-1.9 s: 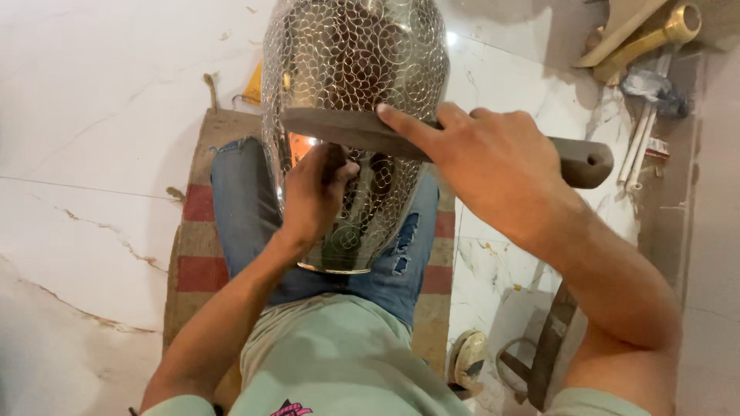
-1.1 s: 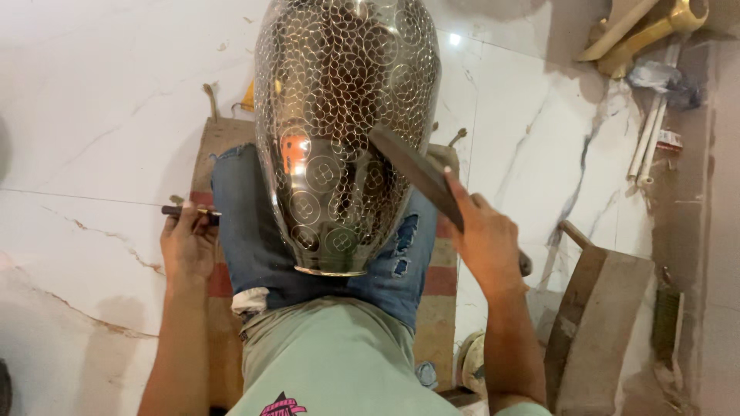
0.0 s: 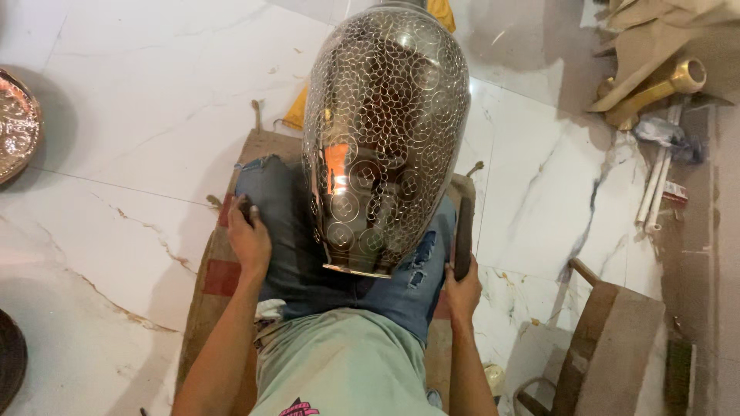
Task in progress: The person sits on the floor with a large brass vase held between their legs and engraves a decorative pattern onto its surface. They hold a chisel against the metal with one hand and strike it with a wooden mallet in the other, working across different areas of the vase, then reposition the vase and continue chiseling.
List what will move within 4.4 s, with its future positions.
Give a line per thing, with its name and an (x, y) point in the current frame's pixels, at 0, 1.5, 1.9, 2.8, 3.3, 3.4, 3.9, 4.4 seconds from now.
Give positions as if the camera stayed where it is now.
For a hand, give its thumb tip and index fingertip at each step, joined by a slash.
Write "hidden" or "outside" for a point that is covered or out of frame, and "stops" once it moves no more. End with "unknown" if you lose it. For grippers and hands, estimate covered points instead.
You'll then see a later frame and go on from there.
small dark metal chisel: (245, 209) (430, 149) (431, 146) (372, 135) (399, 116) (399, 114) (401, 119) (430, 148)
long flat wooden mallet: (464, 243) (470, 253) (453, 206) (470, 82) (499, 128) (485, 129) (503, 86) (497, 182)
left hand: (253, 195)/(240, 181) (434, 170)/(444, 136) (422, 164)/(443, 149) (393, 140)/(381, 119) (413, 133)/(408, 102) (411, 135)/(408, 108) (408, 134)/(409, 110) (425, 160)/(442, 153)
right hand: (448, 260)/(469, 245) (448, 270)/(456, 272) (453, 242)/(473, 196) (503, 126)/(481, 46) (506, 152)/(498, 92) (500, 157)/(488, 103) (509, 132)/(536, 64) (471, 214)/(516, 179)

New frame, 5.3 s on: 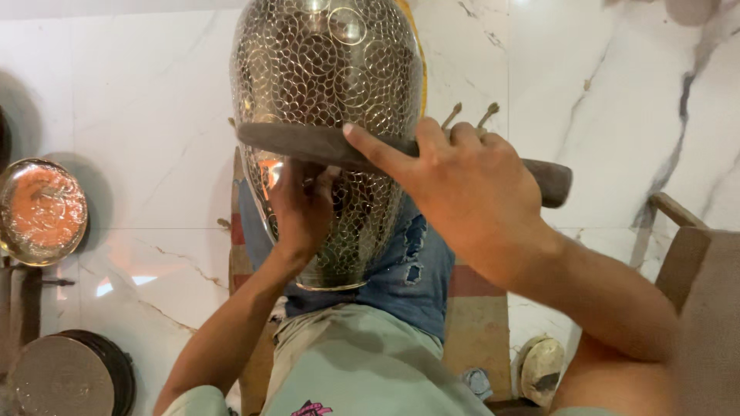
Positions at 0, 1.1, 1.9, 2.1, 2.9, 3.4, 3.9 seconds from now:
small dark metal chisel: (310, 173) (387, 165) (330, 174) (329, 185) (382, 169) (400, 215) (391, 186)
long flat wooden mallet: (405, 157) (453, 196) (390, 129) (415, 177) (463, 168) (446, 255) (470, 220)
left hand: (327, 164)/(317, 151) (387, 178)/(399, 171) (350, 180)/(340, 163) (353, 185)/(340, 175) (380, 186)/(396, 162) (385, 227)/(415, 223) (385, 204)/(403, 185)
right hand: (435, 167)/(352, 127) (456, 231)/(476, 178) (434, 177)/(415, 104) (459, 194)/(404, 156) (467, 211)/(485, 156) (423, 274)/(454, 253) (452, 246)/(475, 214)

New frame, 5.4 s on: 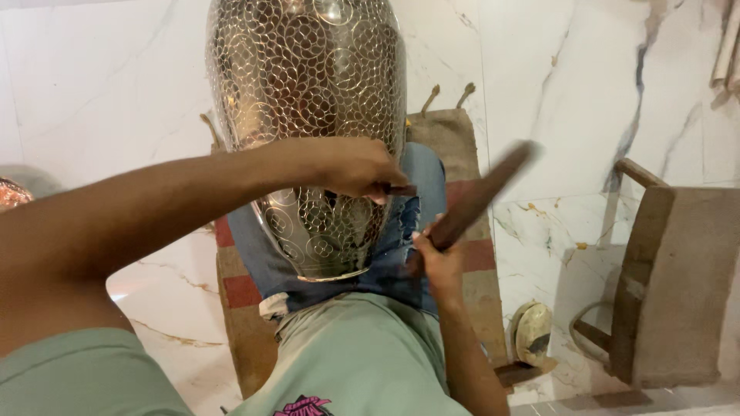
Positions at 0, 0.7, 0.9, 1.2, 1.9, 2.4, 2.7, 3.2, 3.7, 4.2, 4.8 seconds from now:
small dark metal chisel: (394, 188) (393, 206) (394, 198) (379, 168) (310, 194) (300, 218) (166, 222) (208, 258) (213, 261) (199, 223) (302, 187)
long flat wooden mallet: (468, 211) (477, 245) (478, 231) (444, 194) (403, 162) (362, 210) (409, 174) (375, 264) (494, 185) (498, 211) (415, 156)
left hand: (384, 203)/(398, 195) (376, 216)/(393, 215) (377, 210)/(399, 203) (375, 186)/(388, 168) (328, 185)/(317, 174) (314, 192)/(299, 185) (171, 215)/(164, 217) (204, 243)/(203, 240) (208, 245)/(209, 243) (205, 214)/(201, 211) (327, 179)/(306, 170)
right hand: (417, 236)/(432, 226) (421, 241)/(440, 240) (421, 239)/(439, 234) (436, 218)/(464, 180) (405, 171)/(313, 144) (379, 203)/(300, 188) (436, 209)/(433, 164) (411, 276)/(390, 246) (454, 222)/(489, 199) (443, 211)/(457, 204) (434, 196)/(424, 131)

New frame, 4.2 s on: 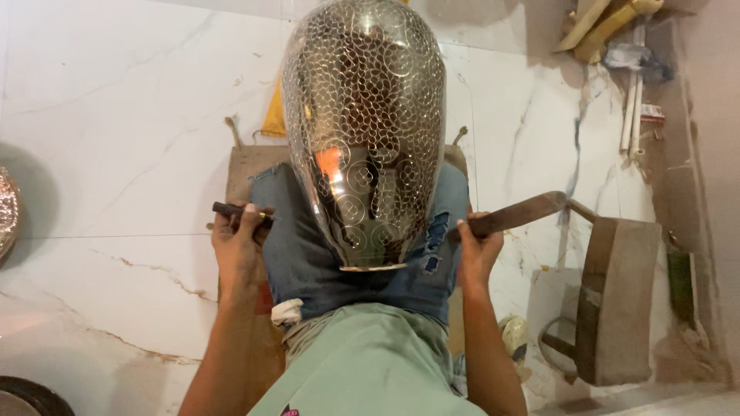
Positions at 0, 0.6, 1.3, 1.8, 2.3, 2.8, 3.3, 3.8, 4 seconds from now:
small dark metal chisel: (243, 211) (361, 181) (352, 184) (383, 151) (418, 167) (398, 144) (355, 165) (347, 178) (349, 163)
long flat wooden mallet: (505, 218) (458, 163) (461, 136) (477, 148) (453, 207) (486, 144) (418, 101) (446, 135) (467, 119)
left hand: (253, 202)/(245, 200) (383, 176)/(366, 167) (368, 170)/(358, 161) (393, 160)/(396, 147) (410, 183)/(429, 166) (403, 162)/(414, 138) (374, 162)/(364, 156) (366, 161)/(351, 157) (370, 157)/(353, 146)
right hand: (459, 219)/(470, 213) (467, 199)/(472, 143) (461, 141)/(404, 105) (486, 167)/(468, 116) (438, 235)/(471, 201) (472, 176)/(497, 118) (468, 130)/(400, 83) (464, 143)/(400, 109) (486, 133)/(430, 92)

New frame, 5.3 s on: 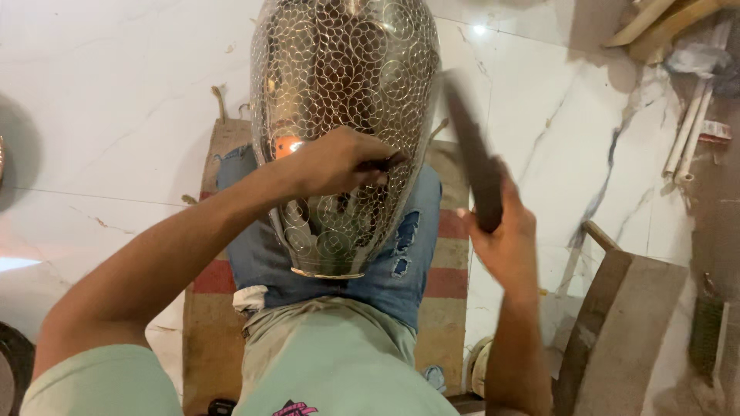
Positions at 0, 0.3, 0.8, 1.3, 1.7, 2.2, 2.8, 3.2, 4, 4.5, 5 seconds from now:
small dark metal chisel: (382, 163) (392, 160) (402, 183) (363, 149) (337, 158) (304, 164) (311, 169) (344, 142) (406, 157) (403, 174) (366, 144)
long flat wooden mallet: (480, 173) (436, 220) (443, 223) (465, 167) (455, 141) (424, 137) (449, 134) (458, 121) (450, 223) (493, 227) (488, 150)
left hand: (384, 178)/(395, 165) (391, 183)/(419, 148) (385, 197)/(405, 187) (374, 165)/(382, 137) (354, 168)/(344, 145) (332, 158)/(317, 146) (334, 162)/(318, 150) (357, 155)/(351, 132) (398, 178)/(419, 152) (388, 189)/(415, 177) (374, 161)/(377, 138)
right hand: (461, 215)/(487, 160) (427, 253)/(466, 209) (432, 248)/(469, 231) (468, 185)/(471, 118) (455, 150)/(394, 87) (448, 160)/(395, 94) (426, 135)/(348, 74) (460, 141)/(419, 69) (422, 263)/(462, 224) (437, 240)/(491, 214) (485, 168)/(490, 102)

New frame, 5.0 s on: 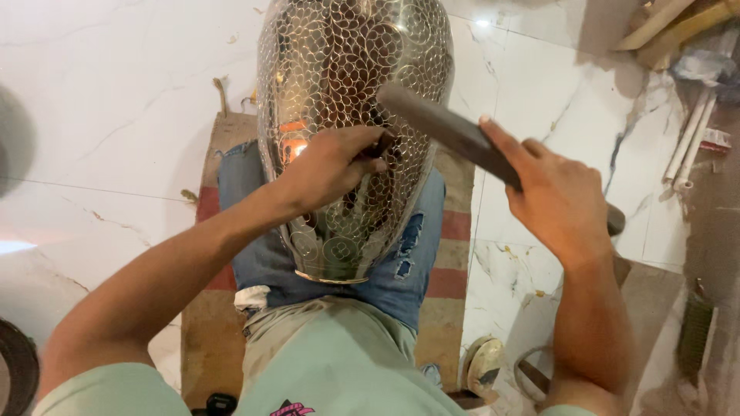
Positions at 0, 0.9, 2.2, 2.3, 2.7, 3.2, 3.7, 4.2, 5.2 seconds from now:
small dark metal chisel: (375, 148) (328, 162) (416, 172) (413, 178) (410, 169) (385, 150) (353, 143) (329, 174) (369, 153)
long flat wooden mallet: (497, 158) (494, 134) (440, 221) (433, 217) (454, 200) (494, 125) (465, 96) (461, 148) (479, 146)
left hand: (382, 166)/(386, 142) (352, 157)/(338, 149) (403, 184)/(413, 177) (399, 188)/(407, 184) (397, 188)/(412, 173) (379, 170)/(388, 153) (372, 153)/(364, 124) (354, 167)/(339, 158) (385, 160)/(385, 136)
right hand: (493, 175)/(502, 111) (460, 139)/(407, 66) (418, 249)/(442, 236) (424, 247)/(452, 230) (447, 223)/(475, 200) (471, 189)/(480, 137) (462, 157)/(481, 76) (456, 161)/(368, 112) (471, 155)/(456, 92)

